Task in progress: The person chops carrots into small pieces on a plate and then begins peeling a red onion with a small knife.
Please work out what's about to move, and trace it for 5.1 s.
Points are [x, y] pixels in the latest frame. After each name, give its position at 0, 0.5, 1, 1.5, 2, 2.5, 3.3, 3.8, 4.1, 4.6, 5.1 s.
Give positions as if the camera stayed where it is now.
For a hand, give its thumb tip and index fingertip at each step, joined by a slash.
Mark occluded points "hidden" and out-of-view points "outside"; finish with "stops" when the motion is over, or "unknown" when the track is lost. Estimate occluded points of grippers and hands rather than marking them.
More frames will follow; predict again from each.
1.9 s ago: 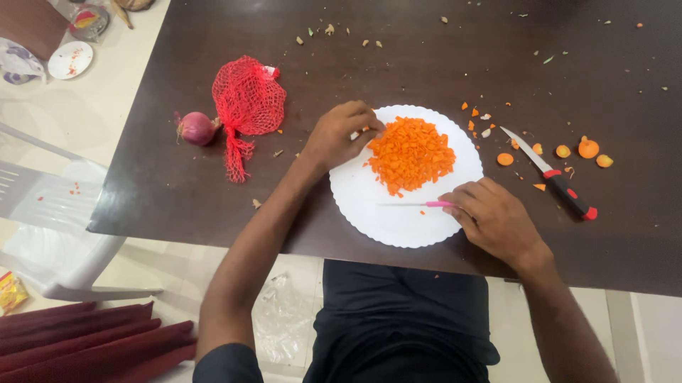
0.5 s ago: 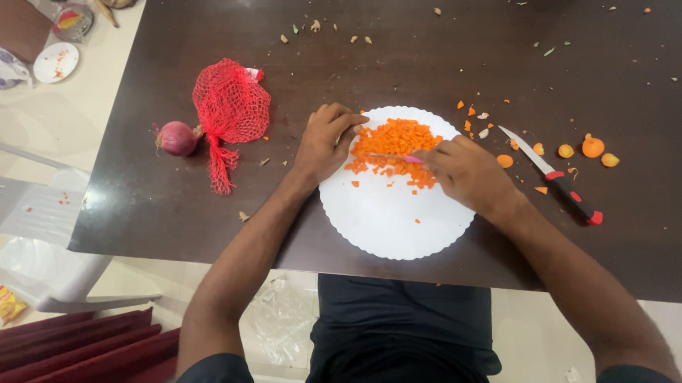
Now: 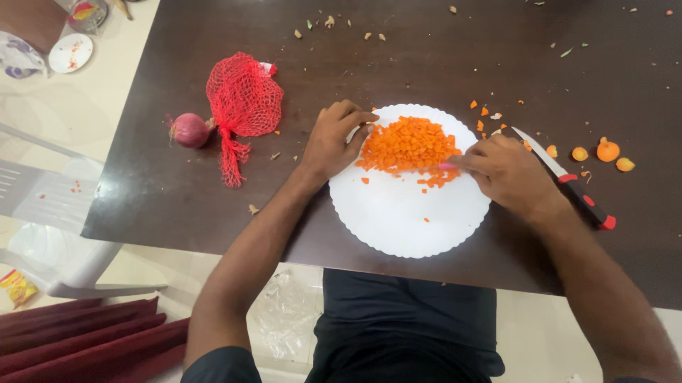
small pink-handled knife: [435, 167] [437, 159] [431, 176] [485, 134] hidden hidden [481, 206] [416, 183] [381, 175] [517, 116] [479, 160]
red onion: [190, 130] [190, 130] [193, 133] [243, 121] [386, 132] [378, 137] [351, 138] [286, 151] [336, 169] [466, 165] [460, 161]
white scalloped plate: [410, 181] [410, 181] [410, 181] [410, 181] [410, 181] [410, 181] [407, 186] [356, 167] [310, 152] stops
pile of chopped carrots: [410, 147] [410, 150] [418, 158] [418, 158] [418, 158] [418, 158] [414, 154] [362, 137] [316, 115] [321, 125] [321, 125]
left hand: [371, 130]/[374, 121] [310, 105]/[315, 96] [210, 151]/[188, 109] [249, 133]/[233, 99] [367, 133]/[393, 103] [362, 131]/[389, 111] [326, 135]/[362, 110] [236, 166]/[303, 126] [290, 180]/[357, 144] [444, 153]/[469, 152] [433, 146]/[464, 142]
right hand: [468, 170]/[450, 160] [462, 167]/[453, 154] [459, 176]/[445, 170] [495, 156]/[489, 146] [572, 222]/[566, 219] [572, 238]/[561, 240] [470, 243]/[492, 228] [422, 202]/[422, 200] [372, 198]/[380, 187] [525, 127]/[520, 149] [467, 183]/[494, 169]

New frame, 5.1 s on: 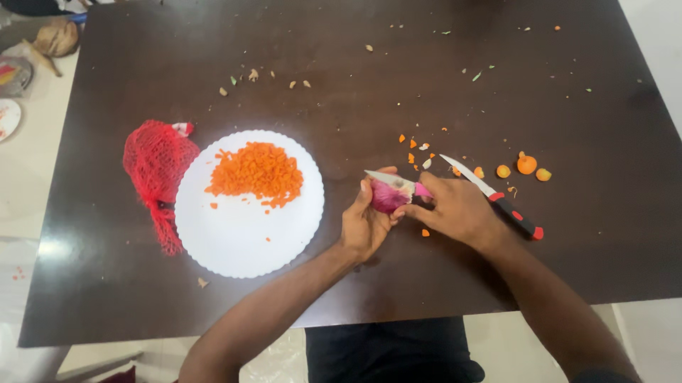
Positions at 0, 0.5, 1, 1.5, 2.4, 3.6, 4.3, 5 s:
small pink-handled knife: [410, 187] [405, 193] [409, 194] [406, 197] [408, 201] [389, 212] [391, 211] [431, 146]
right hand: [402, 211]/[426, 193] [397, 218]/[428, 199] [400, 217]/[434, 204] [404, 222]/[433, 204] [407, 217]/[437, 210] [397, 218]/[431, 214] [402, 216]/[425, 217] [454, 153]/[455, 180]

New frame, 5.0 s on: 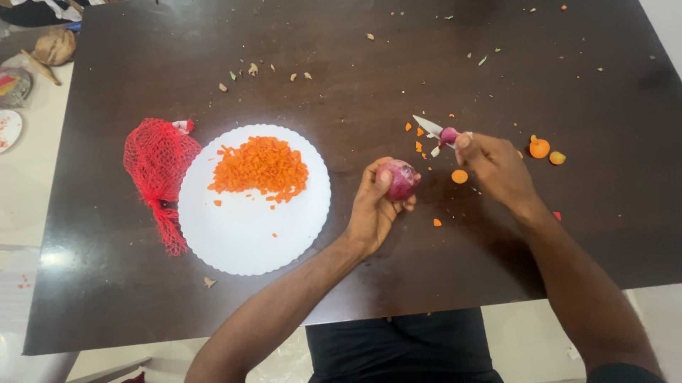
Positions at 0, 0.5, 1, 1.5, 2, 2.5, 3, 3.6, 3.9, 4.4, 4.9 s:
small pink-handled knife: [438, 131] [454, 129] [424, 166] [413, 170] [411, 188] [409, 190] [408, 191] [406, 194] [404, 194] [404, 197] [406, 190]
red onion: [397, 180] [397, 187] [388, 176] [379, 192] [389, 200] [388, 197] [388, 196] [389, 197] [391, 196] [388, 197] [389, 189]
left hand: [380, 172]/[393, 162] [381, 180]/[395, 158] [375, 175]/[402, 166] [356, 165]/[392, 179] [369, 171]/[395, 176] [368, 170]/[395, 175] [368, 172]/[393, 176] [370, 169]/[394, 178] [373, 168]/[398, 178] [370, 167]/[395, 178] [364, 166]/[391, 169]
right hand: [463, 136]/[465, 166] [438, 159]/[464, 146] [415, 196]/[423, 172] [420, 176]/[417, 179] [399, 226]/[433, 196] [397, 227]/[433, 198] [395, 222]/[434, 195] [394, 226]/[432, 199] [394, 223]/[426, 195] [392, 226]/[431, 200] [396, 211]/[435, 195]

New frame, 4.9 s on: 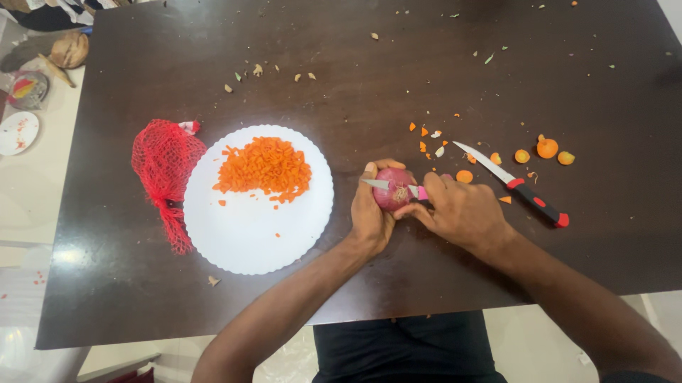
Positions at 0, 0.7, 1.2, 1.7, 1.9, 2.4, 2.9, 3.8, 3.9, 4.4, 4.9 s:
small pink-handled knife: [411, 190] [416, 188] [412, 193] [409, 196] [420, 193] [441, 136] [422, 170] [412, 184] [411, 185] [407, 190] [406, 194]
red onion: [394, 189] [393, 195] [391, 189] [396, 186] [387, 188] [392, 181] [380, 188] [388, 196] stops
left hand: [369, 167]/[397, 169] [380, 164]/[411, 180] [364, 171]/[391, 166] [364, 170]/[391, 166] [355, 169]/[384, 165] [364, 168]/[388, 158] [350, 162]/[386, 165] [363, 172]/[391, 172] stops
right hand: [401, 212]/[440, 196] [405, 232]/[444, 198] [398, 216]/[438, 198] [398, 212]/[425, 200] [402, 212]/[420, 201] [440, 156]/[450, 152] [428, 177]/[429, 180] [396, 221]/[430, 194] [396, 221]/[430, 198] [393, 222]/[430, 202] [393, 218]/[431, 205]

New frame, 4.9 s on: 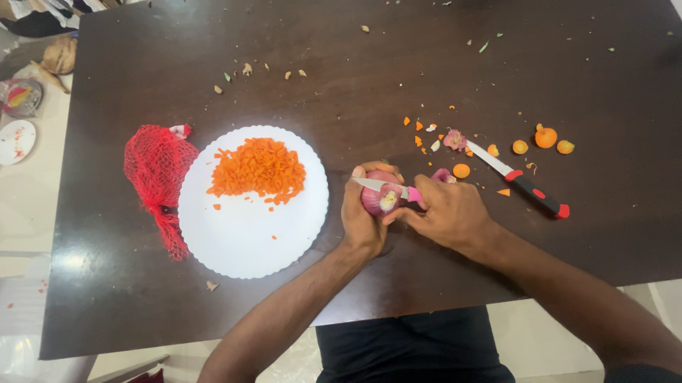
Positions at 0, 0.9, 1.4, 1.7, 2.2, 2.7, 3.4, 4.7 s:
small pink-handled knife: [403, 191] [399, 190] [397, 193] [396, 198] [399, 196] [396, 192] [439, 128] [453, 127]
red onion: [380, 193] [386, 193] [385, 192] [379, 192] [378, 188] [377, 184] [374, 168] [394, 173]
left hand: [356, 170]/[385, 172] [361, 170]/[389, 172] [361, 167]/[389, 172] [352, 169]/[381, 169] [351, 167]/[382, 168] [349, 165]/[378, 163] [359, 162]/[360, 151] [416, 200]/[387, 149]
right hand: [391, 216]/[428, 202] [392, 217]/[424, 197] [391, 217]/[422, 198] [388, 218]/[428, 202] [387, 217]/[431, 203] [388, 209]/[428, 199] [436, 146]/[452, 137] [433, 151]/[432, 152]

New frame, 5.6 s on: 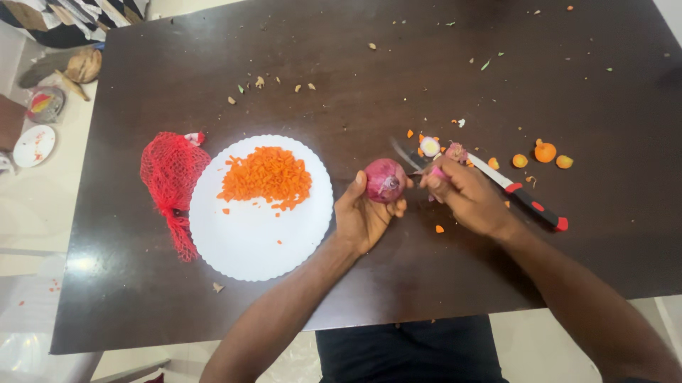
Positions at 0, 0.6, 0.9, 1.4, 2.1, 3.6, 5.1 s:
small pink-handled knife: [420, 167] [411, 193] [406, 196] [404, 196] [402, 198] [399, 204] [396, 204]
red onion: [384, 181] [380, 203] [380, 204] [381, 207] [378, 205] [386, 205] [384, 198]
left hand: [357, 171]/[394, 166] [362, 183]/[384, 178] [360, 178]/[388, 184] [360, 181]/[386, 187] [355, 180]/[376, 181] [370, 174]/[393, 184] [366, 168]/[392, 178]
right hand: [431, 179]/[427, 186] [392, 228]/[415, 177] [390, 233]/[423, 205] [389, 235]/[419, 199] [388, 228]/[423, 204] [388, 236]/[422, 210] [385, 227]/[421, 209]

